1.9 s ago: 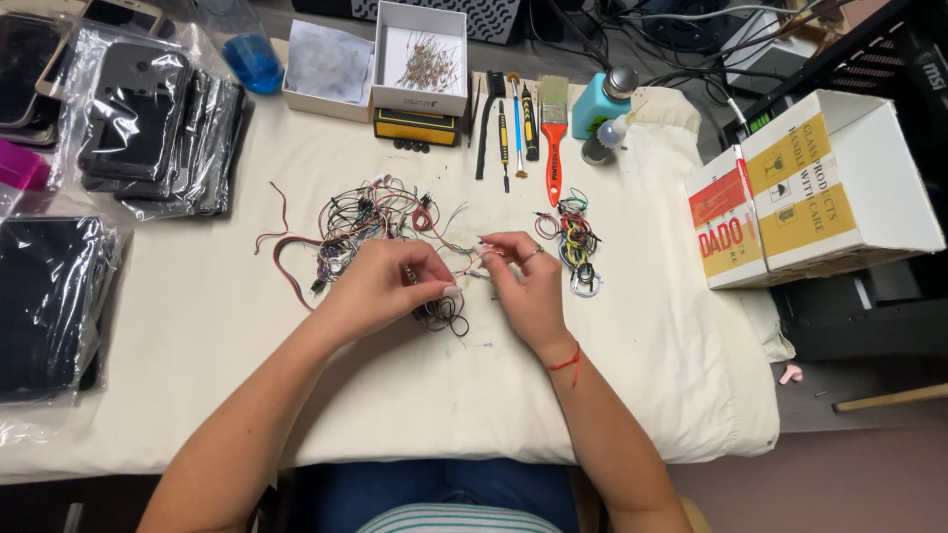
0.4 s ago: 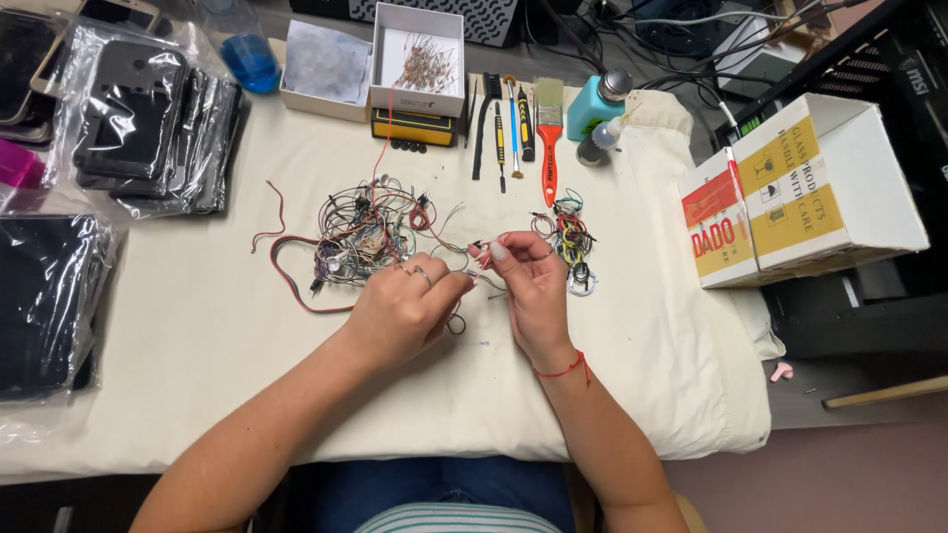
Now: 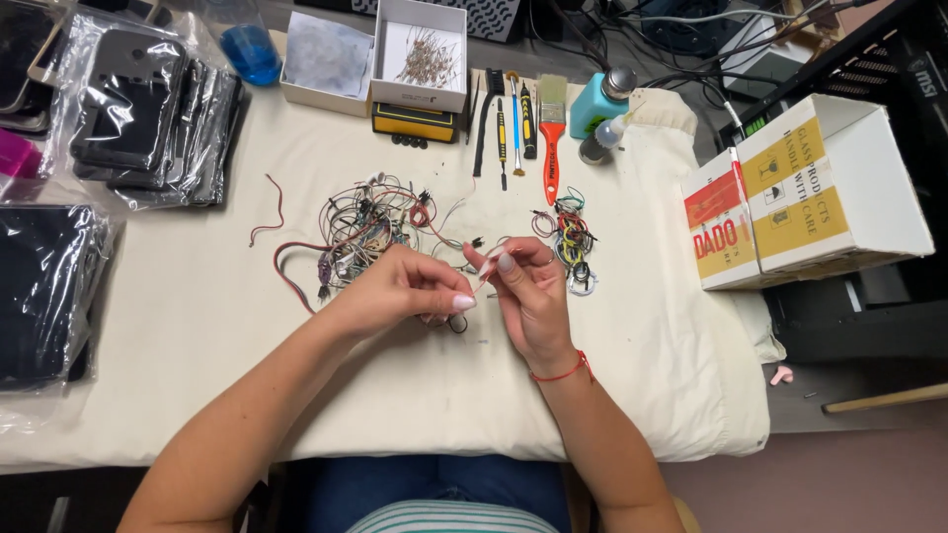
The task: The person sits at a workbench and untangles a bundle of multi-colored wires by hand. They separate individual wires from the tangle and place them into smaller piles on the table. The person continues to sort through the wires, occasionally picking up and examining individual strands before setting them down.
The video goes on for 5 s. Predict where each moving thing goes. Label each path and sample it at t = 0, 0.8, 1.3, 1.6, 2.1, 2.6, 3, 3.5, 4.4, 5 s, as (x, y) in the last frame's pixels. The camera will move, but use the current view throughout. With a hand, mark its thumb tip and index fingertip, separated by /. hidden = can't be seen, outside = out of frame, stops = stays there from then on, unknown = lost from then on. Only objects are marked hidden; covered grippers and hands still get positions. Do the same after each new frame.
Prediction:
thin red and white twisted wire: (480, 277) (439, 272) (464, 263) (467, 255) (449, 240) (444, 262) (453, 246) (462, 246) (464, 251) (437, 248)
left hand: (468, 307)/(472, 300) (429, 252)/(434, 249) (458, 272)/(442, 249) (445, 268)/(463, 252) (438, 232)/(437, 232) (429, 236)/(437, 239) (433, 239)/(435, 243) (434, 246)/(440, 252) (435, 245)/(445, 252) (425, 237)/(435, 235)
right hand: (501, 253)/(503, 253) (432, 335)/(430, 278) (472, 271)/(463, 278) (472, 267)/(460, 272) (476, 263)/(460, 241) (475, 290)/(448, 286) (474, 266)/(453, 250) (482, 256)/(480, 248) (496, 264)/(474, 246) (483, 279)/(433, 261)

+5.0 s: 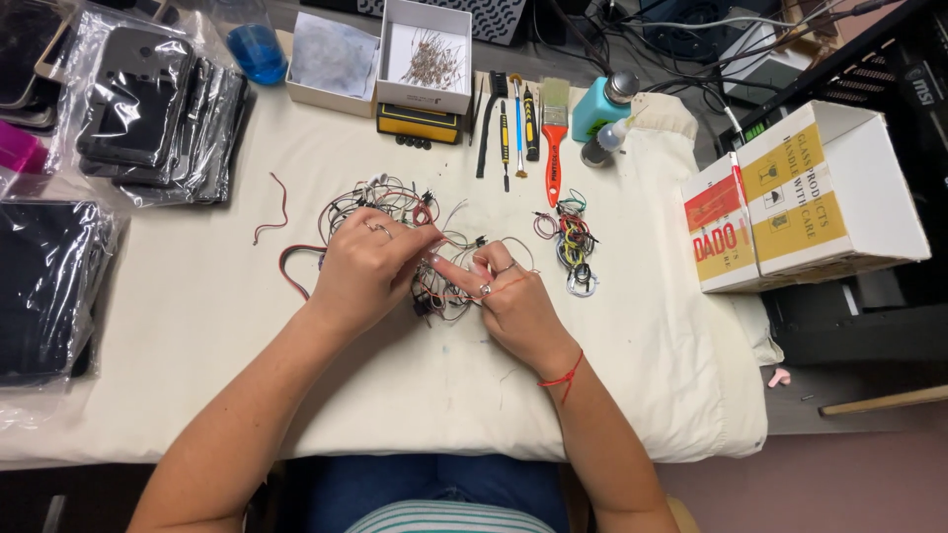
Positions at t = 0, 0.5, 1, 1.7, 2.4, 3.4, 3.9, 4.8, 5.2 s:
thin red and white twisted wire: (438, 250) (481, 249) (442, 283) (463, 249) (478, 275) (462, 293) (470, 284) (474, 278) (496, 268)
left hand: (426, 239)/(436, 237) (414, 227)/(420, 221) (415, 229)/(423, 227) (427, 245)/(438, 239) (453, 274)/(462, 271) (448, 285)/(448, 285) (466, 285)/(465, 286) (452, 266)/(454, 274) (444, 255)/(445, 261)
right hand: (483, 281)/(434, 263) (517, 262)/(534, 224) (443, 349)/(423, 340) (487, 266)/(481, 270) (483, 277)/(490, 273) (478, 295)/(466, 298) (492, 289)/(471, 302) (479, 282)/(483, 270) (518, 249)/(527, 236)

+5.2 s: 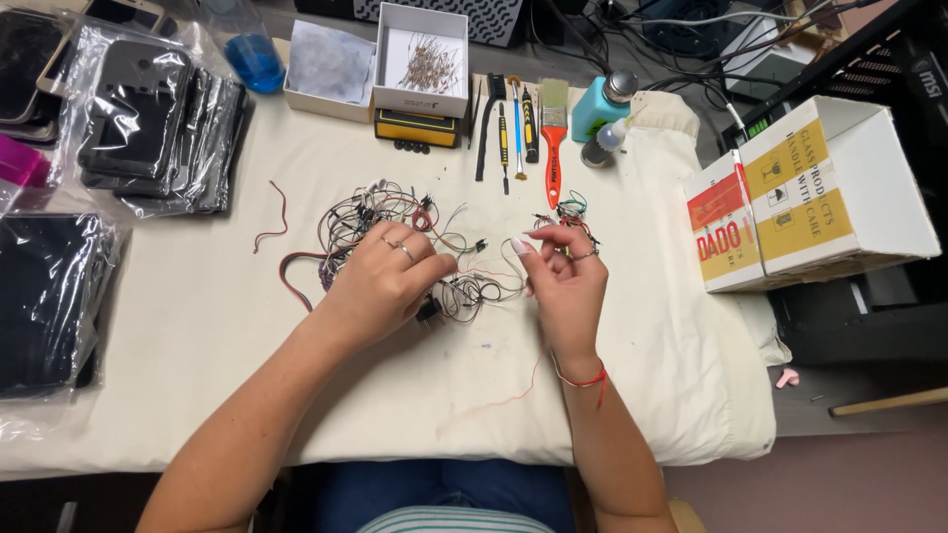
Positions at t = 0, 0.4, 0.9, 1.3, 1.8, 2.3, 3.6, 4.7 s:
thin red and white twisted wire: (496, 269) (494, 277) (461, 260) (489, 285) (485, 259) (506, 285) (477, 275) (449, 280)
left hand: (444, 258)/(445, 263) (433, 246)/(430, 248) (406, 221)/(407, 219) (481, 315)/(488, 260) (460, 259)/(455, 304) (473, 279)/(484, 283) (454, 262)/(468, 271) (448, 244)/(455, 244)
right hand: (518, 250)/(527, 237) (532, 239)/(520, 244) (492, 275)/(481, 277) (514, 241)/(484, 261) (525, 235)/(501, 261) (538, 227)/(520, 250) (491, 257)/(485, 264) (460, 293)/(451, 293)

